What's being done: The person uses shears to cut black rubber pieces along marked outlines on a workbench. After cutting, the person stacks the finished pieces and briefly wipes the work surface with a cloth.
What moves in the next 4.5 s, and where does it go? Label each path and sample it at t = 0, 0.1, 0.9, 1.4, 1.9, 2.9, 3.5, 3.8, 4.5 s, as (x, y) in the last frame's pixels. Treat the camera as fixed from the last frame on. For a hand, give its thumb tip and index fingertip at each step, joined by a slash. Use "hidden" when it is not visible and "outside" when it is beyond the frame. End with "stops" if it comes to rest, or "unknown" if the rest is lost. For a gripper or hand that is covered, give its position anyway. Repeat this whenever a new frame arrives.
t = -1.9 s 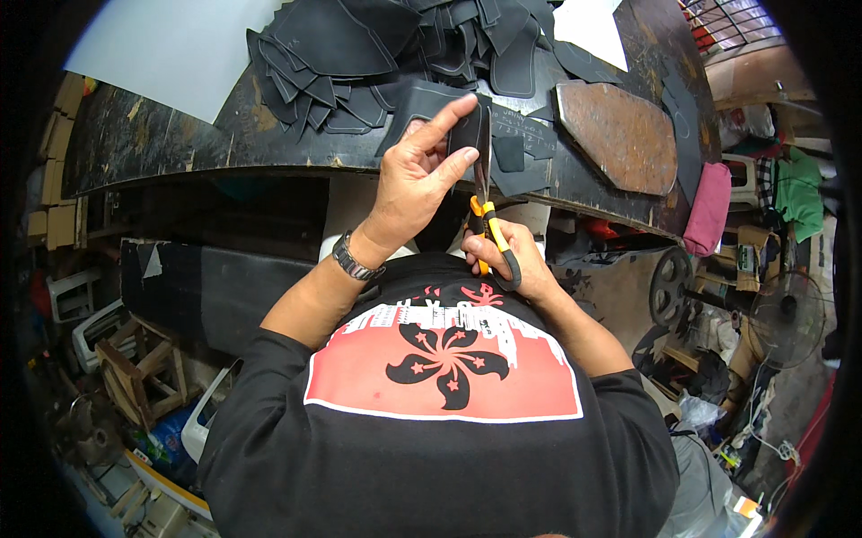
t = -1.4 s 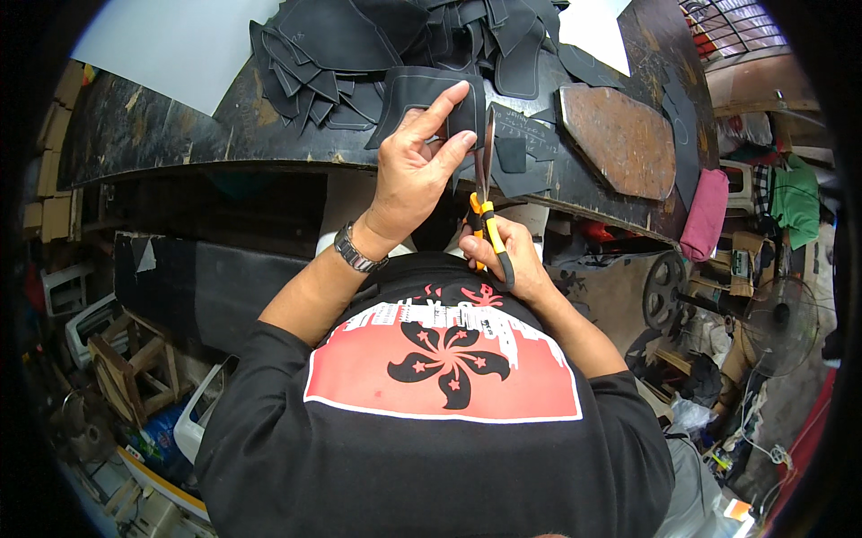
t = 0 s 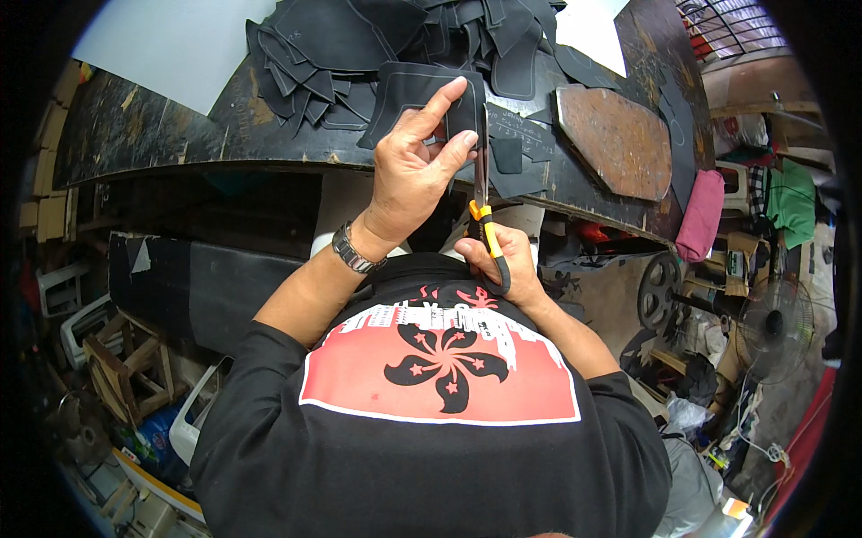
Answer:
yellow and black shears: (482, 202) (482, 196) (493, 180) (493, 182) (508, 181) (519, 197) (522, 213) (514, 211) (516, 221)
black rubber piece with white outline: (424, 106) (422, 102) (439, 119) (437, 118) (449, 122) (451, 126) (450, 125) stops
left hand: (473, 140)/(463, 84) (474, 134)/(463, 78) (482, 159)/(470, 96) (483, 161)/(472, 99) (486, 171)/(485, 102) (481, 166)/(490, 106) (477, 157)/(493, 99) (490, 156)/(492, 95) (488, 166)/(480, 79)
right hand: (453, 243)/(471, 255) (454, 238)/(472, 252) (465, 217)/(474, 231) (465, 219)/(472, 230) (483, 219)/(488, 232) (497, 236)/(509, 249) (503, 253)/(518, 265) (497, 252)/(509, 261) (498, 261)/(511, 274)

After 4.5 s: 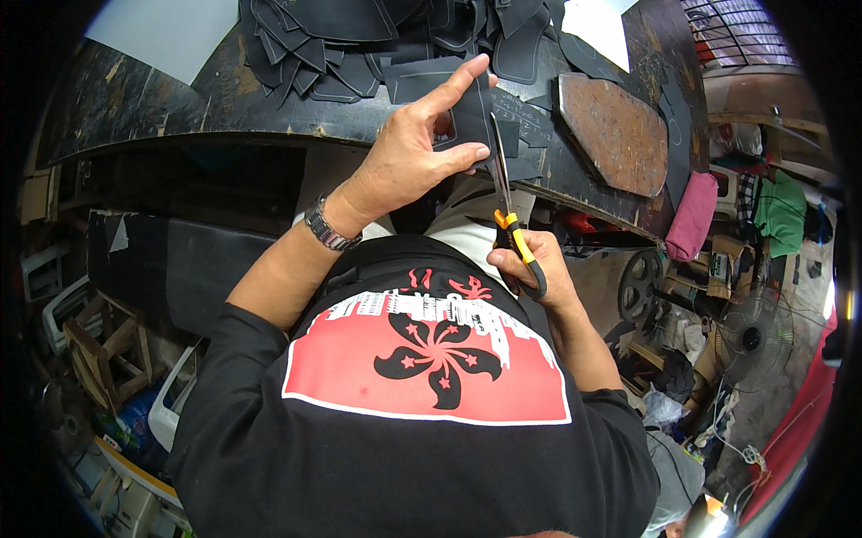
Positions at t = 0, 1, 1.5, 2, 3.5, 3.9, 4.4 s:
yellow and black shears: (508, 213) (503, 198) (509, 188) (519, 181) (520, 219) (518, 204) (519, 211)
black rubber piece with white outline: (442, 110) (454, 127) (466, 139) (470, 147) (458, 155) stops
left hand: (485, 153)/(484, 62) (478, 151)/(480, 88) (483, 165)/(487, 104) (483, 172)/(500, 117) (448, 173)/(488, 140) stops
right hand: (488, 253)/(500, 267) (482, 238)/(491, 256) (485, 224)/(493, 244) (499, 215)/(502, 233) (505, 261)/(522, 272) (509, 244)/(512, 258) (496, 251)/(512, 262)

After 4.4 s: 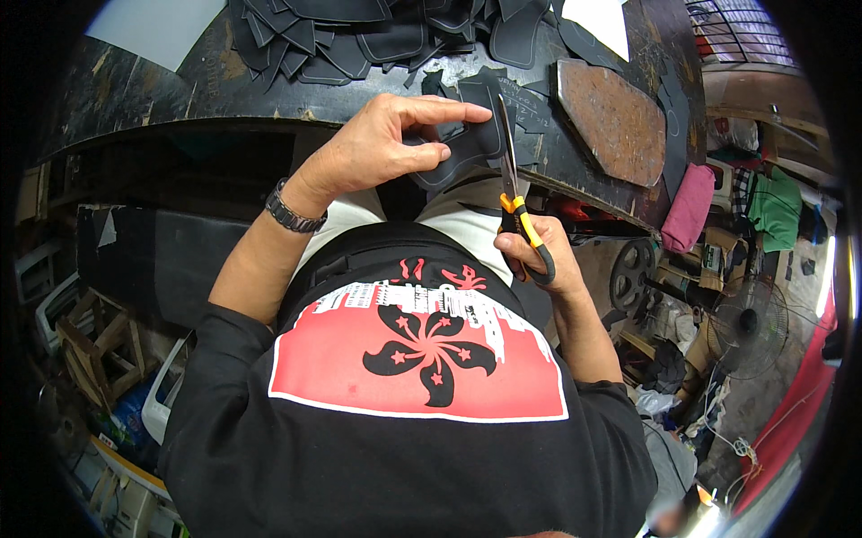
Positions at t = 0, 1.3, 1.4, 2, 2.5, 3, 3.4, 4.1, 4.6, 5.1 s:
yellow and black shears: (515, 198) (512, 212) (512, 213) (514, 220) (512, 222) (528, 194) (657, 125) (649, 109) (625, 116) (606, 108)
black rubber piece with white outline: (455, 137) (430, 180) (428, 183) (420, 195) (416, 200) (420, 194) (411, 99) hidden hidden hidden
left hand: (441, 156)/(478, 121) (403, 183)/(469, 174) (402, 189)/(469, 180) (399, 197)/(465, 186) (398, 203)/(462, 193) (399, 202)/(459, 189) (397, 123)/(441, 70) (392, 57)/(415, 6) (388, 63)/(407, 8) (387, 63)/(404, 8)
right hand: (491, 239)/(507, 251) (506, 260)/(515, 257) (506, 261)/(517, 257) (507, 264)/(525, 264) (507, 265)/(526, 265) (505, 241)/(524, 242) (622, 128)/(621, 132) (622, 102)/(621, 112) (612, 133)/(630, 153) (656, 137)/(665, 134)

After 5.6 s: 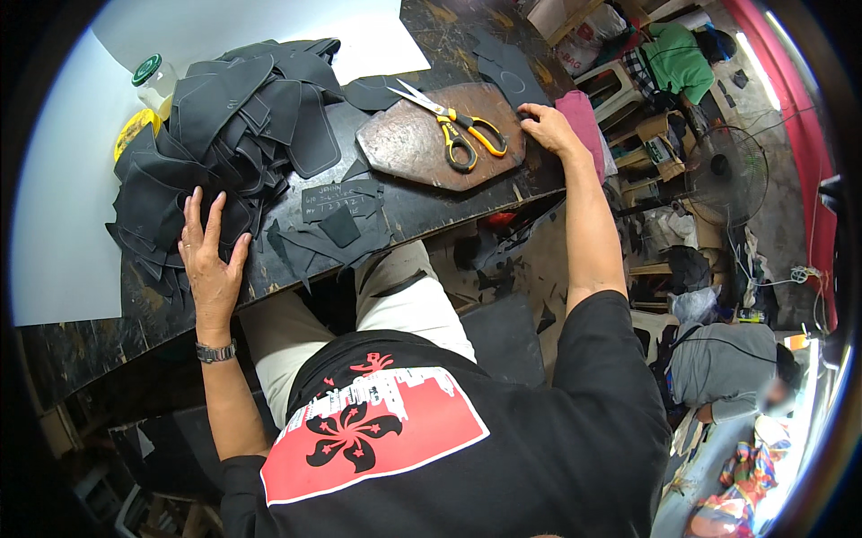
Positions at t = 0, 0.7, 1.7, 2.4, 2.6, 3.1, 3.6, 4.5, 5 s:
yellow and black shears: (448, 118) (448, 118) (448, 116) (556, 154) (571, 247) (507, 341) (500, 346) stops
black rubber strip with handwriting: (341, 200) (341, 200) (341, 200) (341, 200) (341, 200) (341, 200) (341, 200) (327, 196) (440, 136)
long sole-shaped black rubber piece: (512, 78) (530, 66) (532, 93) stops
left hand: (242, 235)/(220, 191) (240, 234)/(220, 192) (240, 229)/(221, 190) (239, 227)/(221, 190) (238, 225)/(221, 190) (242, 229)/(223, 191) (248, 246)/(241, 226) (331, 269)/(306, 217) (331, 261)/(313, 215)
right hand: (524, 126)/(520, 108) (554, 93)/(558, 92) (452, 139)/(457, 115) (548, 132)/(541, 126) (563, 233)/(560, 227) (500, 338)/(510, 332) (385, 251)/(392, 240) (334, 199)/(332, 183) (425, 116)/(426, 104)

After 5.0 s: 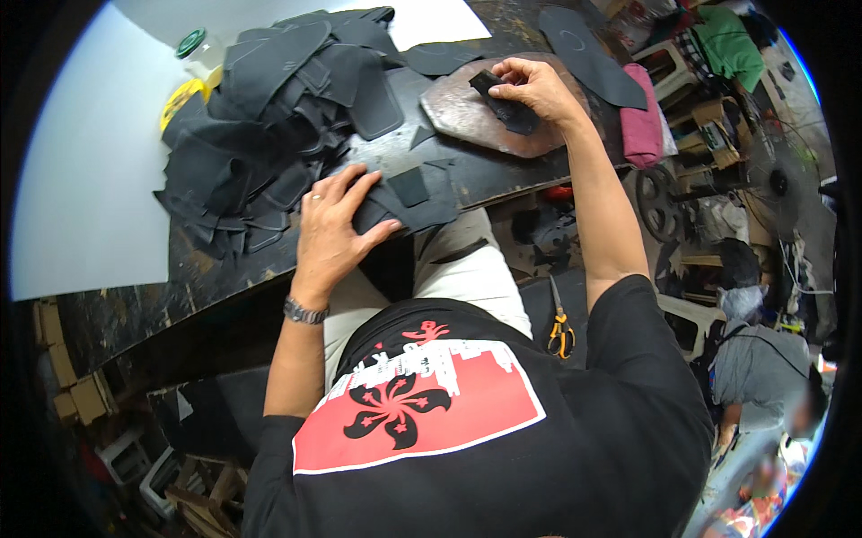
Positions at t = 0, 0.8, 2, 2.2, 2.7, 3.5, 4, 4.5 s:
black rubber strip with handwriting: (504, 104) (502, 105) (514, 93) (514, 93) (511, 92) (517, 86) (513, 90) (525, 95)
bunch of black rubber offcuts: (401, 200) (397, 207) (395, 213) (396, 213) (406, 209) (421, 203) (424, 187) (460, 257)
right hand: (489, 84)/(488, 72) (503, 97)/(514, 84) (547, 71)/(520, 67) (551, 71)/(520, 67) (529, 82)/(517, 69) (573, 66)/(524, 65) (532, 75)/(525, 63) (532, 88)/(530, 71)

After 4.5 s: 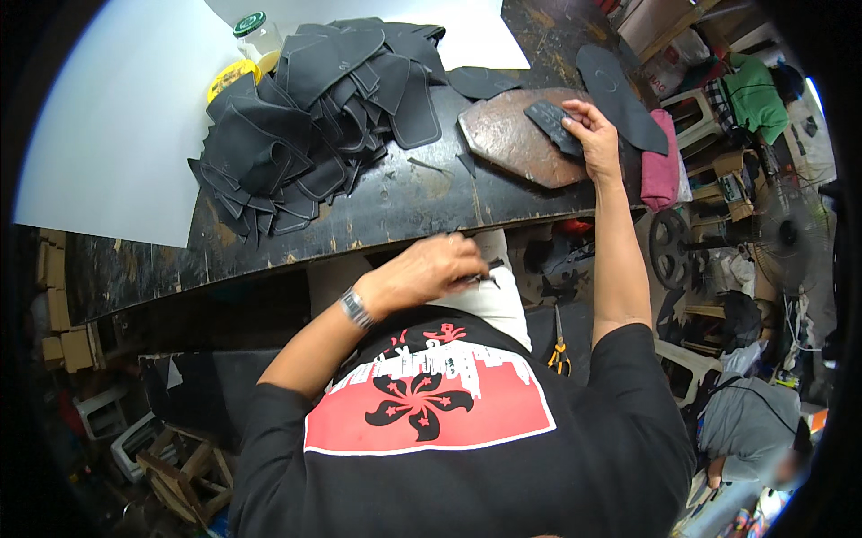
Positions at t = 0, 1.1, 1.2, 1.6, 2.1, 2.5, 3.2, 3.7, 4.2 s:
black rubber strip with handwriting: (555, 128) (575, 141) stops
long sole-shaped black rubber piece: (620, 100) (620, 100) (620, 100) (620, 100) (620, 100) (620, 100) (620, 100) (620, 100) (597, 73)
short rounded black rubber piece: (482, 82) (474, 81) (469, 81) (466, 83) (596, 74) (606, 65) (598, 42) (600, 20) (602, 45)
left hand: (467, 292)/(484, 272) (439, 209)/(441, 173) (438, 209)/(440, 174) (436, 208)/(437, 174) (433, 204)/(433, 176) (429, 203)/(431, 176) unknown
right hand: (563, 122)/(563, 106) (494, 84)/(505, 72) (491, 83)/(493, 66) (489, 82)/(489, 67) (612, 95)/(623, 90) (589, 92)/(605, 73) (569, 71)/(578, 50) (605, 41)/(610, 22) (600, 77)/(598, 67)

